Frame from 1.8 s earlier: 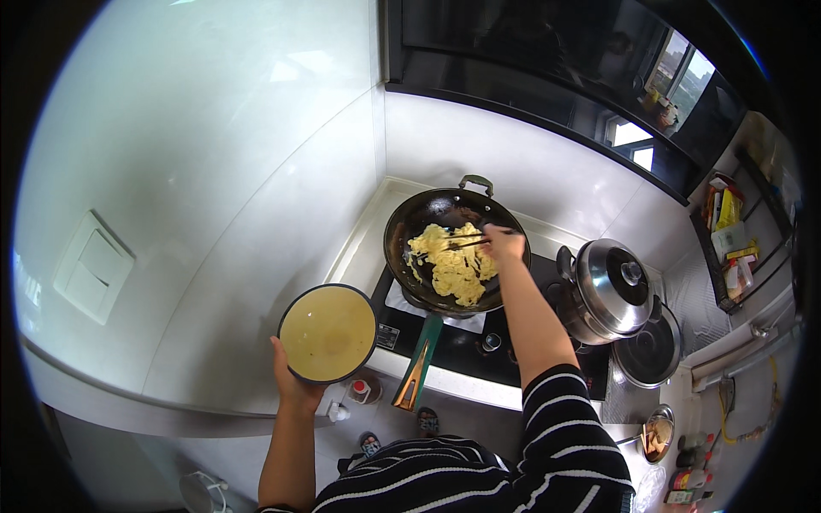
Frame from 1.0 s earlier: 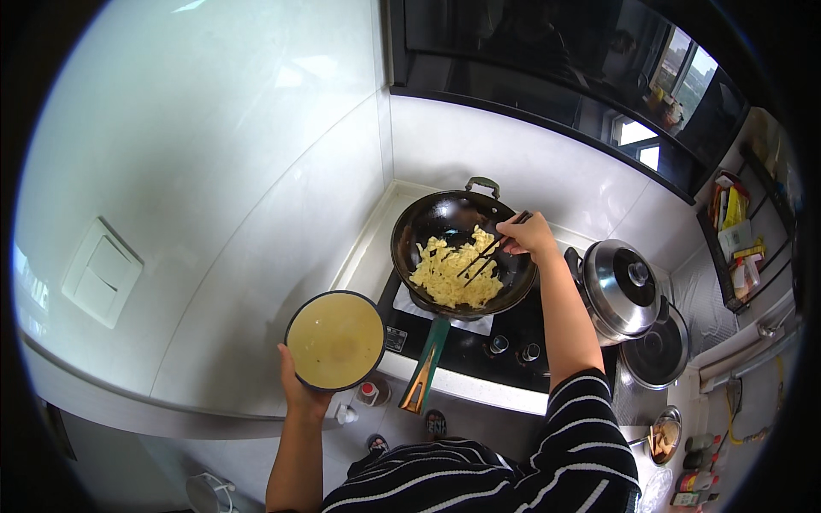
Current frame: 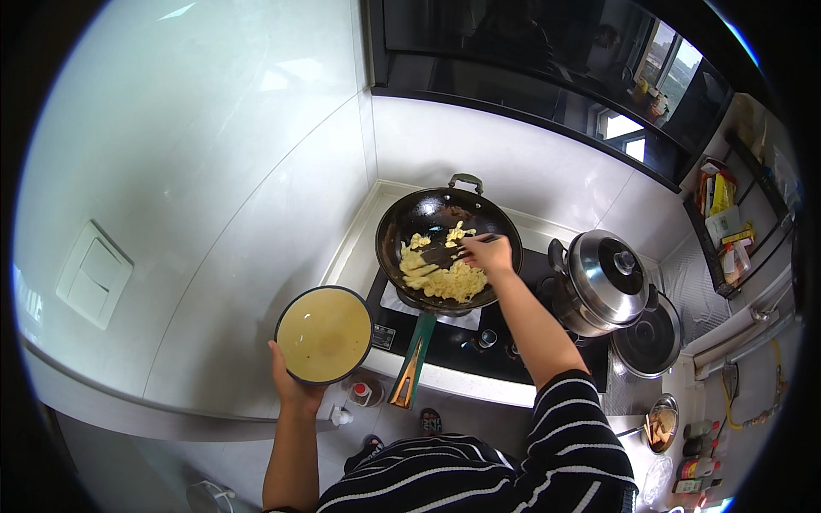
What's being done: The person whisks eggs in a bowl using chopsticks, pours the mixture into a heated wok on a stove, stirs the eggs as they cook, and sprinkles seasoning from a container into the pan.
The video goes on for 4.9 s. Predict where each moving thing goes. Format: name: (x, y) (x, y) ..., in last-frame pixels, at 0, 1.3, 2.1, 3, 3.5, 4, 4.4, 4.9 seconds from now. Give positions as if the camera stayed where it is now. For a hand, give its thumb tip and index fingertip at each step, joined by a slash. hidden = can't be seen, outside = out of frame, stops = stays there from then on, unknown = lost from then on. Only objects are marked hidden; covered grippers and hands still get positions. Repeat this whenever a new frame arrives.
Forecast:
yellow enamel bowl with dark rim: (323, 335) (317, 326) (357, 329) outside outside outside outside hidden
pair of black chopsticks: (454, 254) (494, 257) (455, 307) (455, 307) (455, 307) (455, 307) (444, 286) (462, 273)
left hand: (270, 339)/(305, 321) (274, 341)/(321, 331) (285, 321)/(327, 297) (600, 506)/(587, 507) (585, 490)/(569, 483) (443, 398)/(441, 385) (393, 350)/(387, 337) (408, 343)/(399, 329)
right hand: (463, 239)/(466, 244) (505, 240)/(506, 245) (485, 331)/(478, 310) outside outside (512, 398)/(521, 384) (444, 321)/(443, 290) (453, 276)/(458, 272)

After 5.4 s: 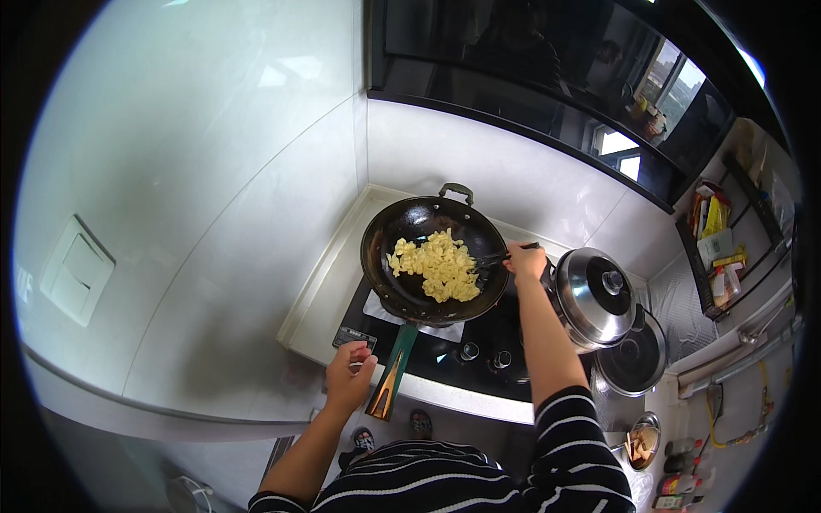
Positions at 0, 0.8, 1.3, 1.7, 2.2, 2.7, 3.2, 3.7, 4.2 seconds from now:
pair of black chopsticks: (503, 255) (500, 247) (422, 260) (500, 239) (426, 253) (438, 260) (457, 254) (503, 256) (500, 250)
right hand: (509, 244)/(512, 249) (503, 230)/(506, 240) (432, 253)/(436, 254) (508, 229)/(515, 238) (429, 241)/(432, 246) (449, 249)/(452, 254) (457, 245)/(462, 250) (504, 246)/(505, 250) (507, 235)/(511, 245)

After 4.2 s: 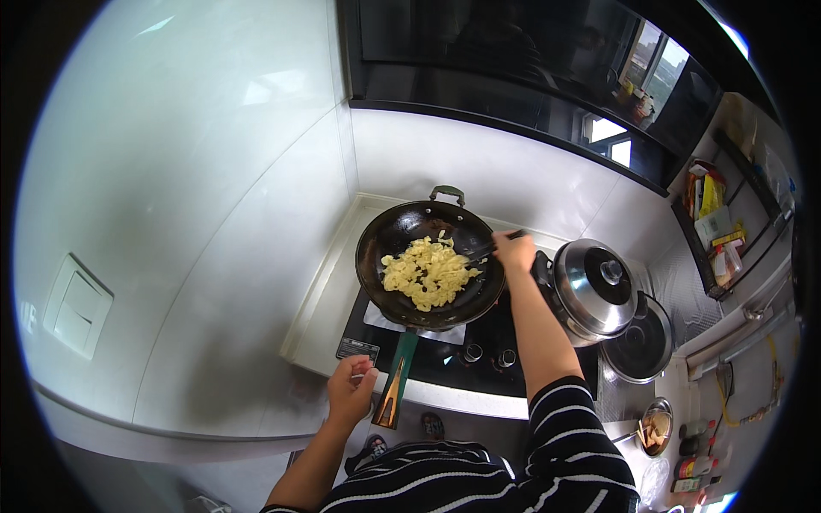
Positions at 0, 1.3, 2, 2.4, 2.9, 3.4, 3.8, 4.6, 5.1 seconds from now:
pair of black chopsticks: (493, 249) (431, 251) (437, 242) (447, 243) (449, 263) (455, 262) (447, 266) (450, 251) (464, 256)
right hand: (499, 233)/(504, 242) (425, 247)/(430, 251) (438, 232)/(441, 235) (450, 231)/(453, 236) (452, 248)/(457, 251) (453, 250)/(459, 253) (451, 247)/(456, 254) (443, 245)/(448, 249) (463, 241)/(467, 251)

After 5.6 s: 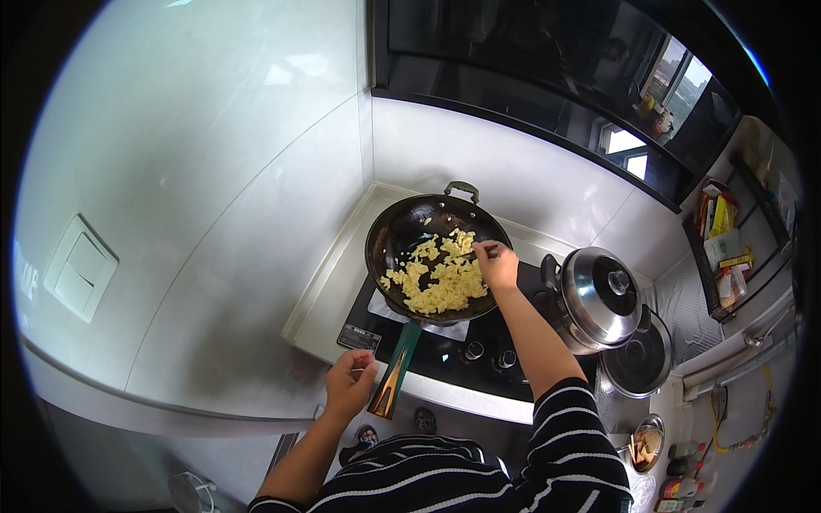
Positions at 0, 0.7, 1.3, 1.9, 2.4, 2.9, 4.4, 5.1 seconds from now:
pair of black chopsticks: (472, 253) (442, 269) (451, 264) (467, 256) (456, 286) (438, 279) (422, 252) (449, 265)
left hand: (372, 365)/(368, 354) (390, 363)/(385, 350) (419, 358)/(412, 337) (415, 366)/(407, 341) stops
right hand: (475, 242)/(483, 249) (441, 259)/(446, 261) (445, 262)/(454, 267) (466, 251)/(473, 256) (461, 281)/(462, 280) (447, 267)/(449, 271) (432, 237)/(434, 242) (451, 257)/(453, 259)

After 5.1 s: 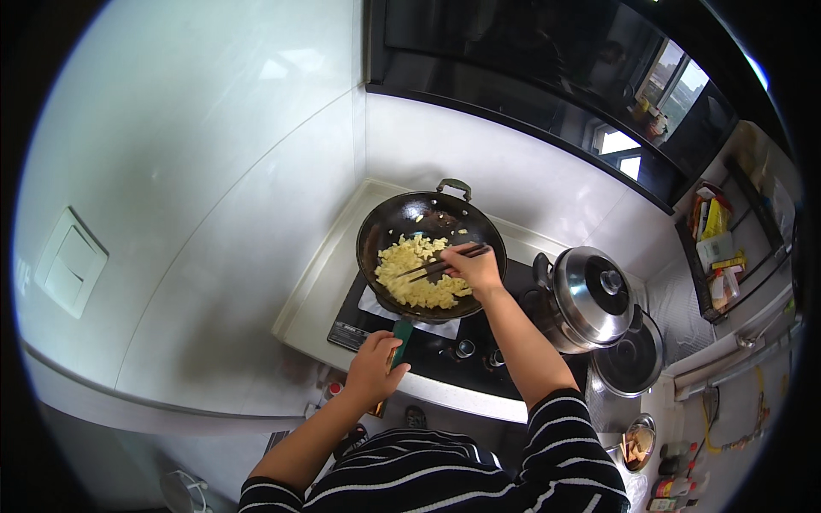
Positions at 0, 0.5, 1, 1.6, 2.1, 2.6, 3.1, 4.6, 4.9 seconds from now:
pair of black chopsticks: (443, 263) (503, 266) (482, 251) (429, 258) (442, 243) (491, 242) (438, 270) (476, 259) (433, 307)
left hand: (407, 367)/(398, 342) (409, 369)/(400, 344) (406, 370)/(398, 344) (405, 369)/(397, 345) (405, 371)/(397, 343) (406, 369)/(397, 344) (411, 362)/(403, 338) (396, 351)/(389, 331) (410, 337)/(407, 317)
right hand: (444, 254)/(446, 256) (503, 252)/(507, 255) (489, 241)/(491, 245) (437, 244)/(438, 248) (445, 233)/(448, 239) (497, 228)/(499, 233) (450, 255)/(453, 260) (475, 250)/(479, 255) (436, 330)/(431, 307)

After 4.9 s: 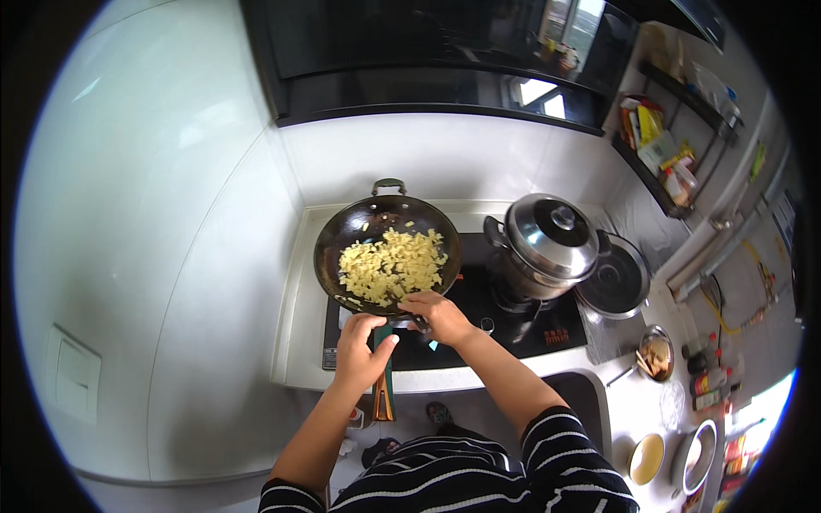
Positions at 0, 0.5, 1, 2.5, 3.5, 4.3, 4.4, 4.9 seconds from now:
pair of black chopsticks: (405, 304) (393, 292) stops
clear plastic seasoning jar with lid: (680, 185) (680, 185) (679, 183) (693, 172) (602, 399) (608, 437) (612, 433) (601, 453)
left hand: (391, 338)/(381, 321) (572, 307)/(568, 279) (677, 203)/(661, 172) (697, 196)/(676, 158) (582, 428)/(592, 383) (594, 460)/(600, 421) (601, 456)/(606, 420) (582, 473)/(598, 426)
right hand: (415, 323)/(402, 304) (574, 298)/(580, 300) (682, 236)/(689, 224) (700, 205)/(708, 202) (583, 403)/(608, 381) (590, 445)/(607, 412) (589, 445)/(610, 407) (587, 470)/(606, 428)

